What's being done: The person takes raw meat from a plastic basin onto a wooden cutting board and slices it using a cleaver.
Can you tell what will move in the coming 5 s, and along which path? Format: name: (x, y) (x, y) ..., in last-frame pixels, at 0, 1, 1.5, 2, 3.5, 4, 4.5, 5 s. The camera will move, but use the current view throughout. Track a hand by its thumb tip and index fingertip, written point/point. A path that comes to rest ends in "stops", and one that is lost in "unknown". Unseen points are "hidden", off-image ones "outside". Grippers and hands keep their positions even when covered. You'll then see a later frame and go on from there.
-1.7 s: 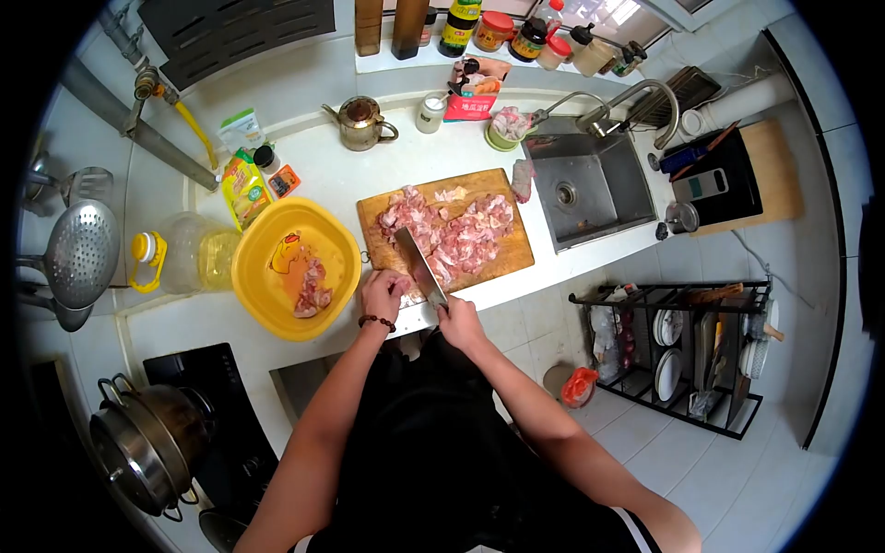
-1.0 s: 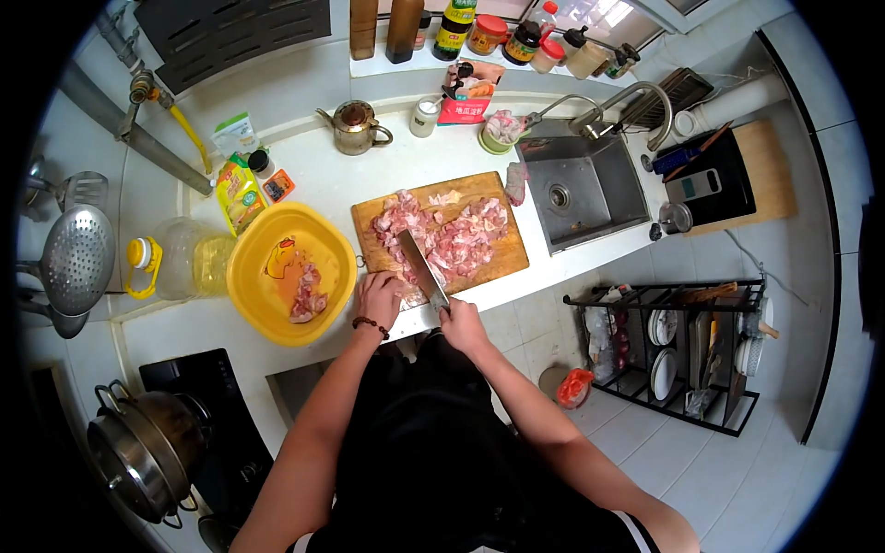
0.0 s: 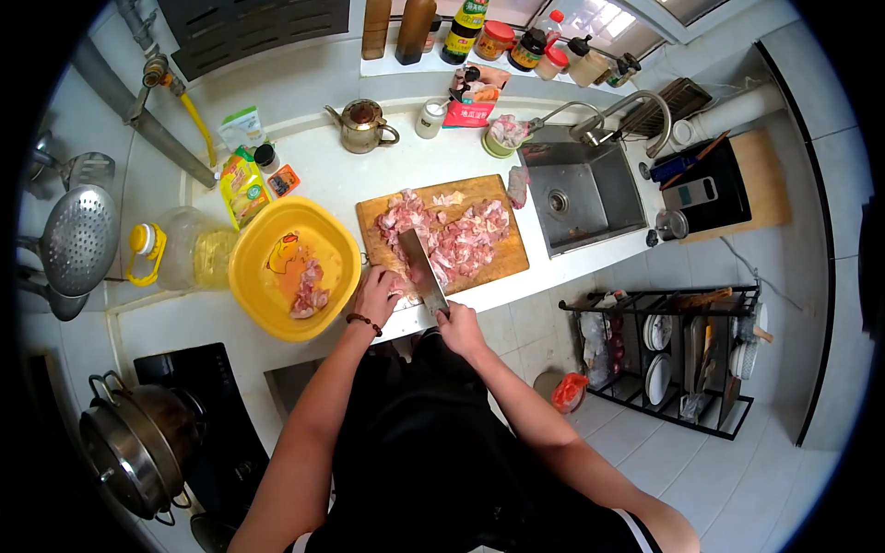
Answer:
steel cleaver: (425, 274) (411, 272) (404, 280) (409, 276) (398, 273) (418, 275) (422, 274) (411, 278)
small piece of raw meat: (408, 289) (404, 286) (401, 294) (400, 296) (403, 298) (390, 286) stops
right hand: (438, 312)/(441, 314) (429, 312)/(431, 311) (431, 315)/(430, 314) (429, 312)/(433, 307) (423, 308)/(423, 303) (443, 311)/(442, 307) (441, 312)/(444, 313) (424, 314)/(428, 316)

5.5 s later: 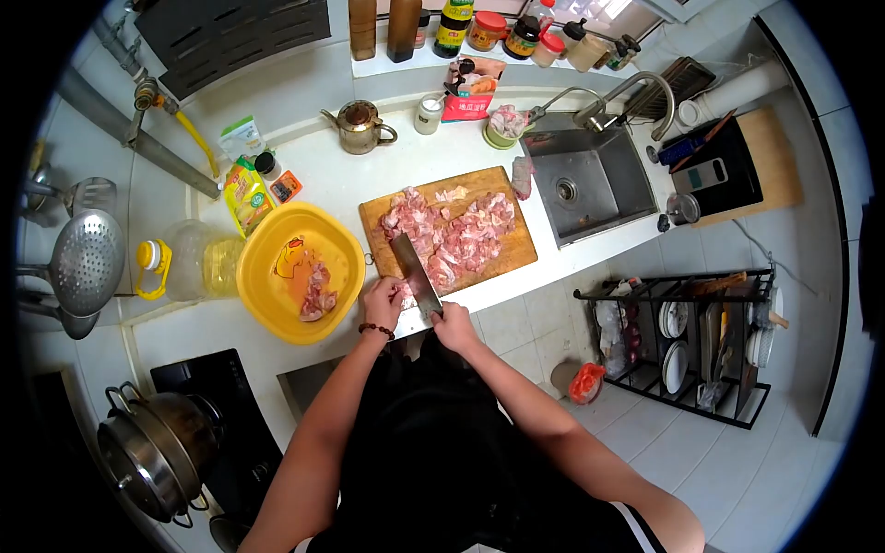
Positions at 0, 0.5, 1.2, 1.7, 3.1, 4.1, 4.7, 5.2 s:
right hand: (433, 313)/(437, 315) (439, 314)/(442, 315) (445, 315)/(448, 316) (443, 312)/(447, 313) (444, 308)/(445, 308) (440, 311)/(439, 302) (450, 321)/(448, 311) (447, 305)/(445, 300)

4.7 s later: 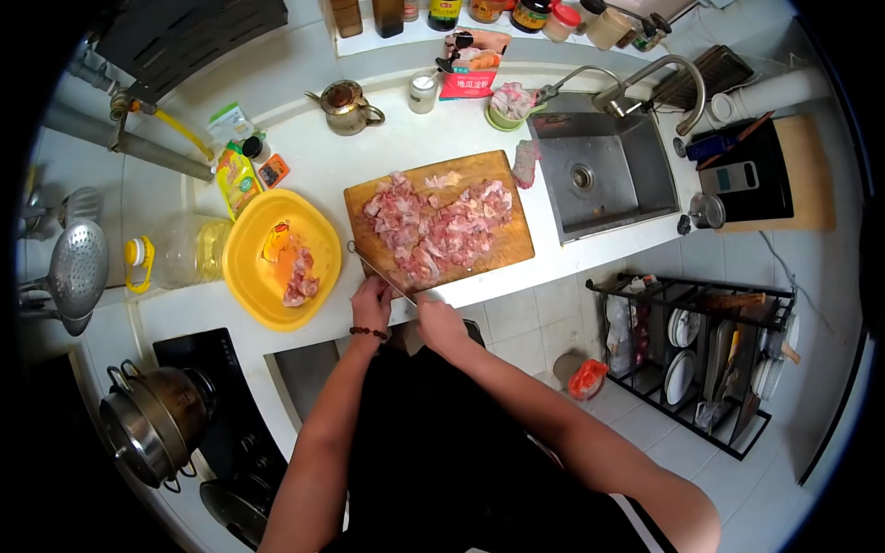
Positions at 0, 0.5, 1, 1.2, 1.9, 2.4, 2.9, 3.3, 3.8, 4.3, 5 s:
steel cleaver: (386, 278) (390, 264) (405, 266) (415, 262) (468, 234) (479, 240) (474, 233) (486, 226) (426, 262) (405, 275) (424, 272)
small piece of raw meat: (386, 292) (388, 281) (386, 281) (378, 280) (381, 230) hidden hidden hidden hidden hidden hidden
pile of sliced raw meat: (436, 228) (436, 228) (436, 228) (436, 228) (436, 228) (432, 221) (421, 215) (431, 216) (438, 222) stops
small piece of raw meat: hidden hidden hidden hidden hidden hidden hidden hidden hidden (299, 263) (363, 277)
left hand: (387, 289)/(383, 282) (396, 283)/(386, 275) (391, 281)/(385, 273) (388, 283)/(378, 270) (387, 234)/(382, 218) (448, 237)/(459, 233) (428, 224)/(438, 225) (440, 240)/(444, 228) (291, 294)/(286, 287) (312, 288)/(309, 287) (364, 282)/(361, 269)
right hand: (426, 320)/(425, 309) (425, 302)/(424, 296) (433, 302)/(435, 299) (441, 298)/(441, 294) (476, 271)/(480, 278) (487, 279)/(500, 283) (483, 272)/(498, 276) (494, 264)/(505, 267) (447, 296)/(456, 303) (425, 309)/(432, 307) (453, 305)/(455, 301)

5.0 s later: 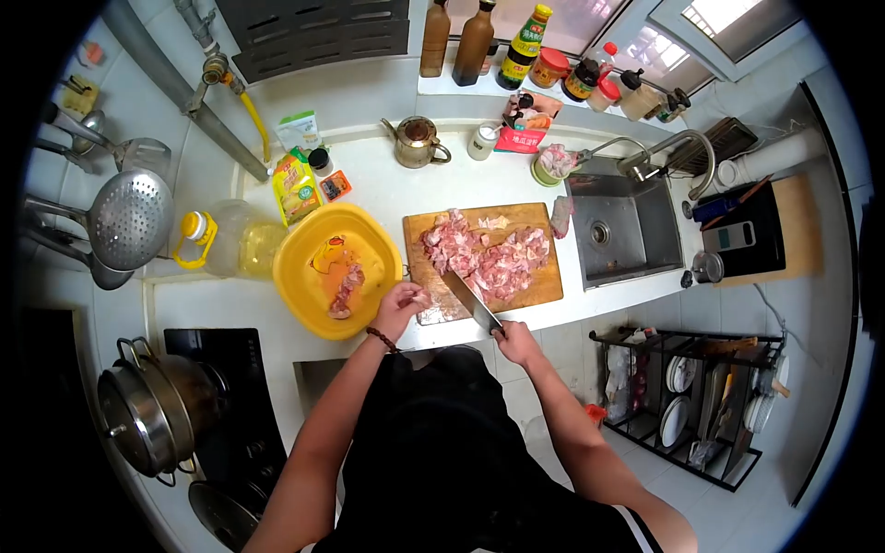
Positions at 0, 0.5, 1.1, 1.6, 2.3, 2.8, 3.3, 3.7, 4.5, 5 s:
steel cleaver: (472, 301) (473, 300) (465, 301) (460, 301) (447, 295) (441, 291) (443, 295) (444, 295) (451, 292) (454, 294)
small piece of raw meat: (422, 297) (434, 306) (437, 306) (438, 302) (439, 303) (439, 306) (442, 307) stops
left hand: (422, 302)/(420, 290) (427, 310)/(425, 302) (432, 302)/(431, 297) (435, 306)/(429, 295) (432, 308)/(434, 299) (431, 309)/(436, 299) (432, 309)/(437, 299) (434, 309)/(438, 301) (432, 310)/(429, 304) (442, 308)/(444, 298)
right hand: (495, 333)/(496, 330) (494, 331)/(495, 331) (484, 333)/(487, 333) (480, 334)/(482, 334) (474, 325)/(474, 325) (470, 325)/(470, 324) (472, 335)/(472, 331) (471, 332)/(470, 329) (477, 323)/(477, 322) (477, 329)/(477, 328)

